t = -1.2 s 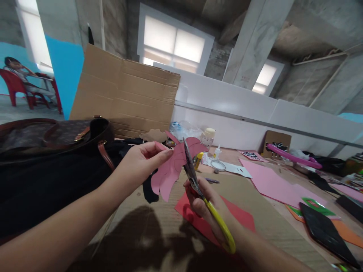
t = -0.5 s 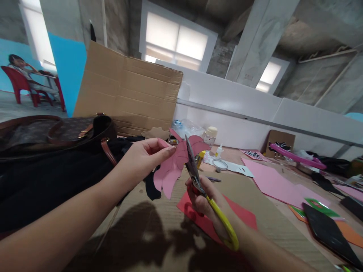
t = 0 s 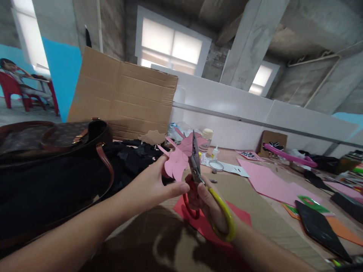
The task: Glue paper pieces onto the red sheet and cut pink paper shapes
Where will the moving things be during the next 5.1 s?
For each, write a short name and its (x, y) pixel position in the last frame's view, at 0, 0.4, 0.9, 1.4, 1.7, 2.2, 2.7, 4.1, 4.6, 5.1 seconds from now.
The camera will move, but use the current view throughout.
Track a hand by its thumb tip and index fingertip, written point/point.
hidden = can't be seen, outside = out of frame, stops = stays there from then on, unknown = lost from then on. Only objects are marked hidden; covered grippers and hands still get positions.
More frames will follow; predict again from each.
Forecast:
pink paper cutout: (183, 153) (179, 154) (180, 152) (180, 152) (180, 153) (180, 153) (176, 152) (177, 154) (175, 153) (173, 152)
left hand: (189, 182)/(185, 160) (178, 159)/(177, 171) (177, 159)/(174, 174) (176, 159)/(174, 173) (174, 159)/(173, 173) (174, 157)/(170, 172) (170, 160)/(166, 172) (169, 160)/(168, 170) unknown
right hand: (197, 184)/(187, 186) (194, 192)/(186, 188) (195, 193)/(185, 188) (194, 192)/(184, 187) (194, 193)/(185, 188) (194, 192)/(184, 189) (197, 193)/(184, 188) (196, 195)/(185, 188) (205, 200)/(190, 189) (201, 196)/(186, 188)

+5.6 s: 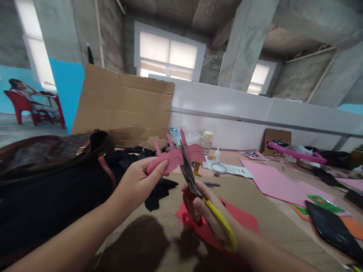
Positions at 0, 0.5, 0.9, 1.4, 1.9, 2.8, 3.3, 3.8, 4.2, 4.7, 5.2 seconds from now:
left hand: (168, 162)/(166, 176) (168, 163)/(163, 178) (168, 163)/(164, 178) (167, 161)/(167, 173) (168, 160)/(165, 173) (166, 162)/(165, 173) (166, 160)/(159, 176) (168, 161)/(162, 177) (168, 161)/(160, 177) (168, 161)/(163, 174) (166, 160)/(161, 172)

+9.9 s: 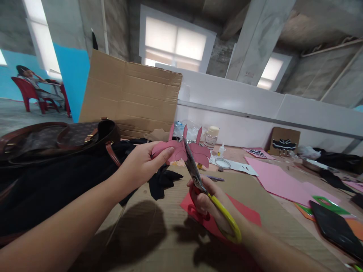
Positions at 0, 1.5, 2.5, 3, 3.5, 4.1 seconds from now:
left hand: (173, 149)/(167, 162) (172, 147)/(163, 161) (171, 147)/(164, 160) (171, 146)/(160, 159) stops

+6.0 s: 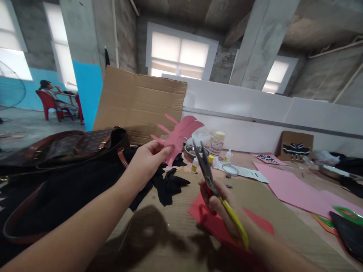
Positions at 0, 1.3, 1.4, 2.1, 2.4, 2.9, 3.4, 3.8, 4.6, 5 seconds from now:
pink paper cutout: (179, 137) (203, 199) (206, 198) (206, 195) (206, 192) (206, 183) (202, 193) (204, 190) (174, 145) (187, 162)
scissors with yellow and red handles: (211, 186) (222, 187) (230, 184) (233, 177) (231, 176) (232, 178) (223, 179) (227, 178) (209, 187) (207, 196)
left hand: (179, 146)/(174, 151) (201, 184)/(192, 185) (201, 184)/(191, 187) (198, 180)/(190, 183) (201, 178)/(191, 181) (206, 186)/(197, 191) (202, 187)/(204, 187) (203, 190)/(201, 189) (171, 143)/(169, 147) (181, 155)/(181, 157)
right hand: (209, 194)/(201, 186) (212, 205)/(209, 187) (216, 194)/(213, 182) (217, 190)/(216, 177) (216, 188)/(215, 176) (215, 184)/(216, 175) (206, 190)/(209, 183) (207, 188)/(211, 179) (203, 198)/(200, 184) (201, 208)/(196, 193)

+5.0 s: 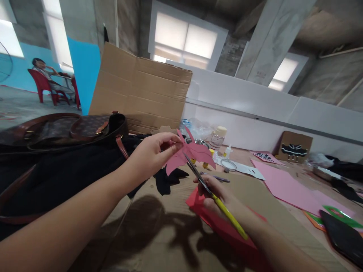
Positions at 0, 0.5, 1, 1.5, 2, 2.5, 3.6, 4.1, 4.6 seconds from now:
pink paper cutout: (190, 153) (186, 152) (185, 148) (196, 183) (197, 172) (185, 134) (199, 161) (202, 158) (205, 158)
scissors with yellow and red handles: (207, 188) (209, 187) (209, 185) (220, 172) (228, 167) (211, 179) (210, 192) (211, 187) (211, 188)
left hand: (184, 145)/(184, 148) (182, 143)/(177, 122) (180, 138)/(171, 146) (190, 169)/(191, 172) (189, 167)/(187, 172) (180, 136)/(174, 138) (190, 151)/(188, 152) (190, 154)/(191, 140) (192, 151)/(185, 148)
right hand: (200, 200)/(195, 185) (201, 195)/(198, 185) (202, 193)/(197, 182) (206, 182)/(207, 175) (214, 170)/(216, 163) (202, 185)/(201, 175) (200, 200)/(194, 187) (207, 195)/(196, 183) (202, 197)/(196, 186)

